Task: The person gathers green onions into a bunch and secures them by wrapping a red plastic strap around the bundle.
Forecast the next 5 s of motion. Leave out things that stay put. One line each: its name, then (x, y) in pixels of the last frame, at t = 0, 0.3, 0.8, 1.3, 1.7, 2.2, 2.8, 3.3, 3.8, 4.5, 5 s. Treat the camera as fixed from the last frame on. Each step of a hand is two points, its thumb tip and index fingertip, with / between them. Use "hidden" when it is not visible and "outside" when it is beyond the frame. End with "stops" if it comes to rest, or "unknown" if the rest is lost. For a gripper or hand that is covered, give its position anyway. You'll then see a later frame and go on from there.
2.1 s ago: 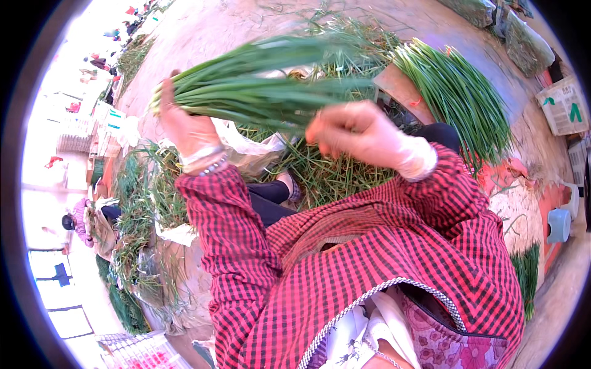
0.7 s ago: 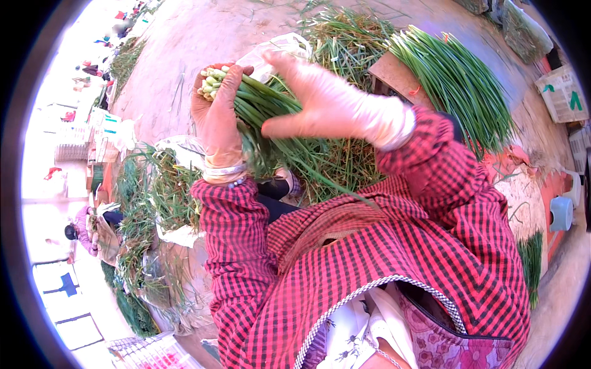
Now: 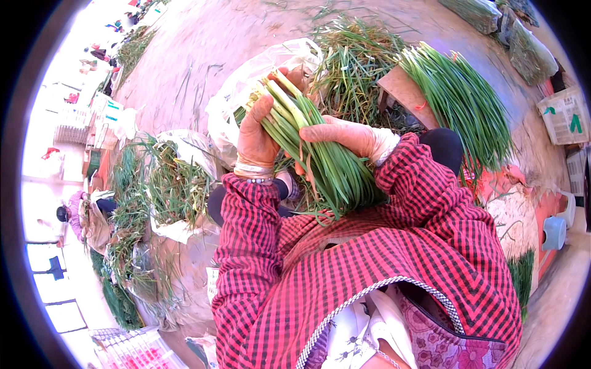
bunch of green onions: (314, 152) (305, 152) (298, 143) (289, 136) (294, 142) (302, 142) (282, 139) (276, 140) (277, 139) (250, 125) (235, 139)
withered brown onion leaf: (309, 171) (301, 173) (313, 167) (299, 164) (306, 174) (306, 174) (286, 175) (280, 170) (283, 169) (270, 129) (323, 155)
left hand: (267, 99)/(281, 73) (261, 93)/(269, 76) (265, 85)/(270, 75) (249, 73)/(256, 59) (246, 73)/(260, 62) (250, 80)/(265, 65) (219, 83)/(228, 72) (213, 88)/(215, 74) (219, 88)/(224, 76) (197, 78)/(199, 71) (165, 104)/(164, 96)
right hand: (300, 136)/(292, 151) (291, 135)/(287, 117) (294, 95)/(299, 87) (294, 81)/(302, 74) (305, 79)/(316, 81) (304, 94)/(296, 83) (308, 101)/(291, 62) (316, 93)/(306, 79) (304, 103)/(302, 100) (280, 147)/(296, 143) (367, 167)/(376, 160)

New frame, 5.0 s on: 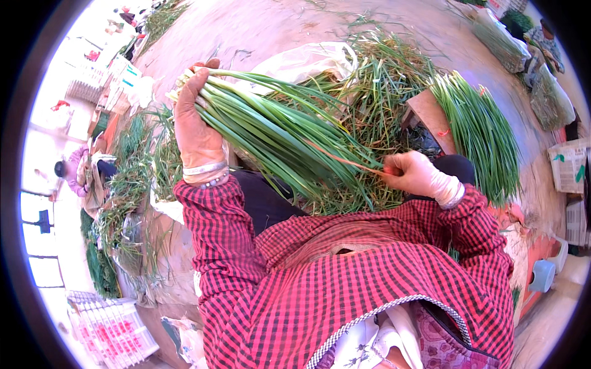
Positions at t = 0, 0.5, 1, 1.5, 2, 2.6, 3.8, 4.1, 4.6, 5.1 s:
bunch of green onions: (268, 127) (278, 104) (298, 133) (294, 134) (308, 157) (319, 185) (275, 138) (281, 140) stops
left hand: (202, 72)/(202, 65) (211, 53)/(211, 50) (235, 82)/(243, 81) (240, 86)/(242, 85) (280, 83)/(280, 79) (335, 166)/(348, 128) (178, 159)/(180, 150) (182, 157)/(185, 147) (190, 154)/(194, 144) (189, 158)/(192, 149)
right hand: (387, 181)/(397, 177) (311, 139)/(320, 74) (349, 120)/(349, 106) (322, 170)/(323, 159) (299, 144)/(305, 134) (362, 158)/(354, 159) (359, 144)/(356, 138) (347, 144)/(345, 138) (334, 162)/(334, 148) (348, 144)/(343, 140)

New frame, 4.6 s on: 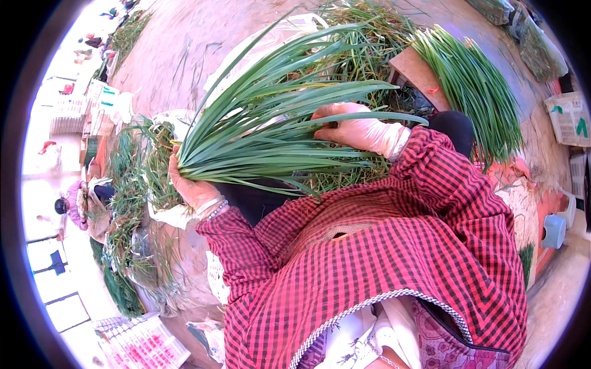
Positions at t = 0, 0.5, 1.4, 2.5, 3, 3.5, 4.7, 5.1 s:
bunch of green onions: (263, 125) (261, 127) (274, 123) (296, 108) (294, 120) (263, 127) (273, 116) (254, 129)
single green onion leaf: hidden hidden hidden hidden hidden hidden (266, 110) (315, 107)
left hand: (173, 160)/(175, 149) (173, 164)/(175, 154) (177, 156)/(180, 145) (207, 138)/(216, 126) (205, 142)/(212, 131) (182, 171)/(185, 160) (205, 98)/(204, 98) (215, 101)/(210, 102)
right hand: (318, 138)/(317, 123) (330, 117)/(325, 113) (315, 136)/(313, 126) (289, 160)/(278, 152) (314, 170)/(312, 173) (337, 80)/(326, 73) (283, 116)/(290, 114) (336, 110)/(341, 115)

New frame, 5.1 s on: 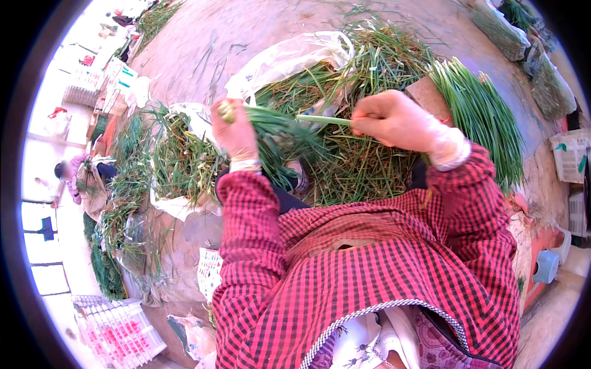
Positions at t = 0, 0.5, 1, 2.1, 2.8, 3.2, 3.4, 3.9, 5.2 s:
bunch of green onions: (272, 134) (227, 112) (232, 132) (325, 169) (348, 111) (449, 105) (472, 115) (475, 133) (470, 127)
single green onion leaf: (337, 121) (416, 87) hidden hidden hidden hidden hidden hidden hidden
single green onion stalk: hidden hidden hidden hidden hidden hidden hidden (413, 85) (428, 69)
left hand: (240, 100)/(235, 100) (171, 170)/(174, 161) (175, 189)/(181, 179) (319, 129)/(318, 102) (323, 63)/(309, 32) (381, 132)/(380, 118) (333, 128)/(333, 126) (399, 97)/(398, 92) (361, 38)/(364, 26)
right hand: (356, 127)/(360, 132) (421, 94)/(412, 97) (391, 107)/(384, 105) (304, 115)/(305, 62) (326, 132)/(334, 68) (487, 75)/(478, 62) (531, 110)/(525, 99) (537, 134)/(530, 121) (505, 102)/(496, 86)

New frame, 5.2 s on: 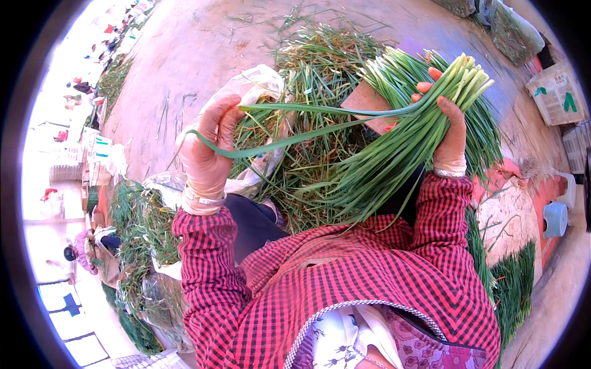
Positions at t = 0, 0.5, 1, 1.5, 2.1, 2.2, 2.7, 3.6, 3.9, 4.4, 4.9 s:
bunch of green onions: (406, 143) (397, 153) (414, 156) (562, 125) (401, 93) (400, 92) (400, 91) (406, 88) stops
single green onion stalk: (323, 110) (292, 114) (251, 94) hidden hidden hidden hidden hidden hidden hidden hidden
left hand: (238, 114)/(236, 99) (188, 131)/(184, 106) (151, 170)/(149, 155) (280, 179)/(279, 157) (359, 93)/(349, 82) (353, 88)/(352, 86) (378, 96)/(370, 92) (402, 108)/(392, 100) (401, 110)/(390, 103) (393, 140)/(388, 129) (373, 136)/(369, 133)
right hand: (444, 98)/(432, 76) (419, 104)/(410, 79) (433, 110)/(421, 83) (562, 82)/(554, 66) (392, 82)/(403, 59) (392, 85)/(404, 61) (391, 83)/(401, 61) (392, 68)/(405, 67) (385, 75)/(400, 69) (427, 71)/(427, 72) (426, 82)/(429, 81)

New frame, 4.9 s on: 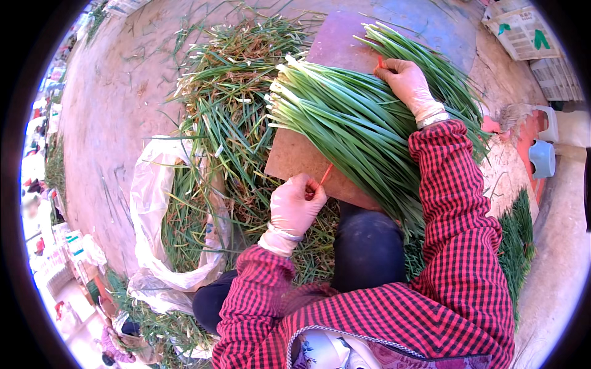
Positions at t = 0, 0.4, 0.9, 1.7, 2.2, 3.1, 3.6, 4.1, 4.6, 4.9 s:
bunch of green onions: (351, 122) (351, 122) (347, 132) (341, 169) (346, 171) (371, 176) (396, 136) (412, 129) (414, 125) (391, 105)
red plastic strap: (327, 173) (322, 180) (350, 148) (331, 172) (334, 166) (377, 196) (373, 146) (367, 134) (361, 123) (357, 116)
left hand: (321, 189)/(315, 187) (319, 173)/(330, 164) (344, 153)/(349, 151) (333, 173)/(337, 172) (330, 168)/(332, 169) (295, 123)/(294, 118) (316, 158)/(309, 128) (346, 155)/(339, 119) (350, 179)/(348, 135) (348, 158)/(332, 102)
right hand: (376, 71)/(378, 65) (369, 62)/(369, 58) (348, 109)/(348, 104) (337, 146)/(331, 140) (343, 152)/(332, 143) (370, 146)/(378, 145) (368, 147)/(369, 144) (347, 148)/(350, 146) (339, 126)/(342, 120) (368, 131)/(358, 134)

